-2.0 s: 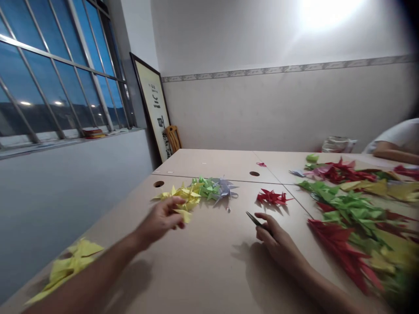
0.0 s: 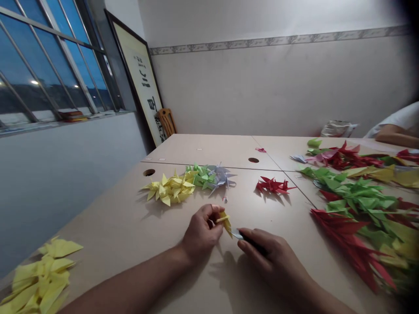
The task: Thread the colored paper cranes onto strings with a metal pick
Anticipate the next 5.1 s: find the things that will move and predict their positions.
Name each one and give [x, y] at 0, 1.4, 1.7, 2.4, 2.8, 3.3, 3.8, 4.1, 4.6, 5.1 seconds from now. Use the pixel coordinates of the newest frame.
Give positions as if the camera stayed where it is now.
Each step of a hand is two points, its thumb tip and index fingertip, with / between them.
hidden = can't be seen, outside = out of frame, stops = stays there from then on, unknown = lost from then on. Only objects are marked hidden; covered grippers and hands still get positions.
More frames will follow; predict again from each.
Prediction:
small metal snips with dark handle: [245, 239] [244, 235] [244, 236] [244, 237] [253, 228] [247, 230] [247, 233] stops
yellow paper crane: [62, 248] [62, 248] [62, 248] [87, 228] [224, 216] [229, 222] [220, 213] [222, 212] [226, 218] [225, 217]
left hand: [223, 224]/[225, 212] [71, 217]/[81, 207] [54, 244]/[71, 232] [87, 227]/[100, 219] [228, 214]/[223, 206] [230, 220]/[227, 208] [223, 213]/[219, 208] [226, 214]/[224, 213] [231, 221]/[225, 216] [230, 218]/[223, 214]
right hand: [243, 241]/[233, 236] [242, 243]/[239, 234] [244, 244]/[241, 236] [244, 243]/[238, 239] [249, 230]/[244, 235] [245, 232]/[239, 239] [244, 236]/[241, 244] [244, 236]/[241, 243] [243, 238]/[238, 243] [242, 238]/[234, 238]

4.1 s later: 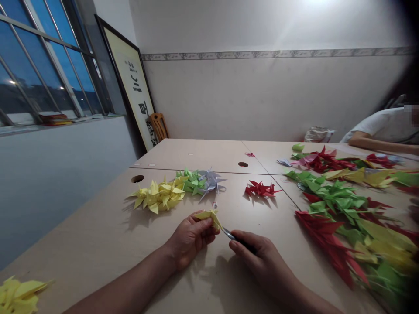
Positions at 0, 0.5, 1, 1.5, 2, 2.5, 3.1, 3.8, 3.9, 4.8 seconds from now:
yellow paper crane: hidden hidden hidden hidden hidden hidden [136, 229] [220, 228] [221, 229] [220, 222]
left hand: [214, 220]/[213, 219] [219, 227]/[214, 222] [218, 224]/[212, 220] [161, 183]/[161, 174] [22, 254]/[41, 239] [14, 290]/[34, 280] [136, 225]/[141, 212] [220, 226]/[218, 216] [222, 230]/[221, 214] [219, 224]/[214, 222]
right hand: [231, 241]/[229, 249] [231, 244]/[226, 249] [229, 244]/[222, 244] [229, 247]/[223, 244] [230, 251]/[228, 240] [231, 254]/[226, 243] [231, 253]/[223, 244] [234, 232]/[228, 244] [233, 233]/[228, 246] [233, 238]/[225, 244]

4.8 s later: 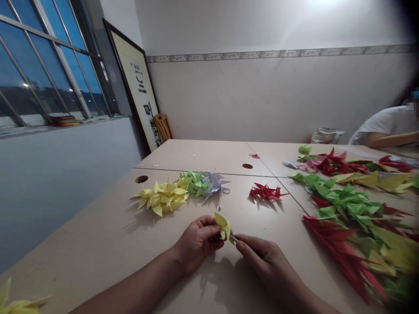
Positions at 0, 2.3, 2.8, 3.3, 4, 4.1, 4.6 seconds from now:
small metal snips with dark handle: [238, 242] [237, 247] [237, 249] [239, 253] [243, 233] [242, 233] [240, 239]
yellow paper crane: hidden outside [0, 301] [35, 262] [223, 219] [224, 220] [221, 218]
left hand: [223, 228]/[219, 226] outside/[13, 301] [4, 300]/[19, 292] [32, 257]/[33, 259] [226, 226]/[223, 231] [227, 228]/[224, 233] [227, 225]/[223, 231]
right hand: [238, 243]/[229, 249] [238, 258]/[234, 246] [237, 258]/[229, 248] [236, 258]/[228, 250] [243, 233]/[245, 253] [243, 233]/[245, 255] [239, 240]/[238, 256]

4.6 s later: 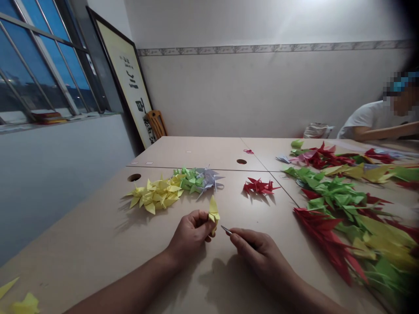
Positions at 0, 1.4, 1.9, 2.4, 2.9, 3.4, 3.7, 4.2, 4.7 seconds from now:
small metal snips with dark handle: [232, 233] [231, 238] [230, 242] [229, 246] [232, 240] [233, 231] [232, 234] [234, 230] [231, 229]
yellow paper crane: hidden hidden outside outside [181, 217] [218, 220] [220, 222] [214, 215] [214, 221]
left hand: [219, 220]/[216, 227] [152, 172]/[155, 170] outside/[6, 272] outside [179, 213]/[177, 206] [217, 217]/[210, 206] [223, 220]/[215, 211] [215, 215]/[211, 211] [217, 222]/[214, 216]
right hand: [231, 235]/[230, 250] [228, 241]/[224, 243] unknown

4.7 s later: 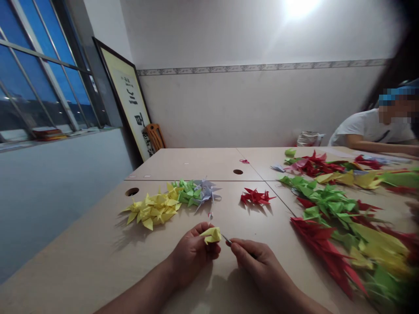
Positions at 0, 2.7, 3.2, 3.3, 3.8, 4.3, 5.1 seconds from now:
small metal snips with dark handle: [230, 242] [231, 247] [231, 246] [231, 245] [231, 245] [227, 253] [230, 248]
yellow paper crane: hidden [144, 270] [215, 237] [215, 236] [213, 237] [214, 245] [186, 209]
left hand: [216, 236]/[213, 230] [141, 271]/[143, 265] [212, 231]/[210, 235] [213, 232]/[212, 236] [212, 233]/[207, 235] [218, 244]/[214, 236] [187, 209]/[188, 207]
right hand: [232, 245]/[232, 262] [229, 254]/[224, 257] [231, 246]/[224, 256] [230, 247]/[223, 253] [231, 248]/[224, 257] [228, 256]/[228, 269] [228, 253]/[223, 256]

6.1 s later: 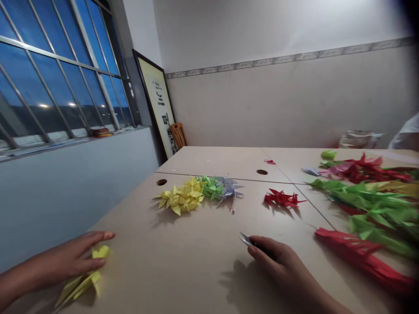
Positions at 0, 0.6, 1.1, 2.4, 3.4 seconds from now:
yellow paper crane: [100, 254] [98, 260] [118, 232] [226, 227] [234, 243]

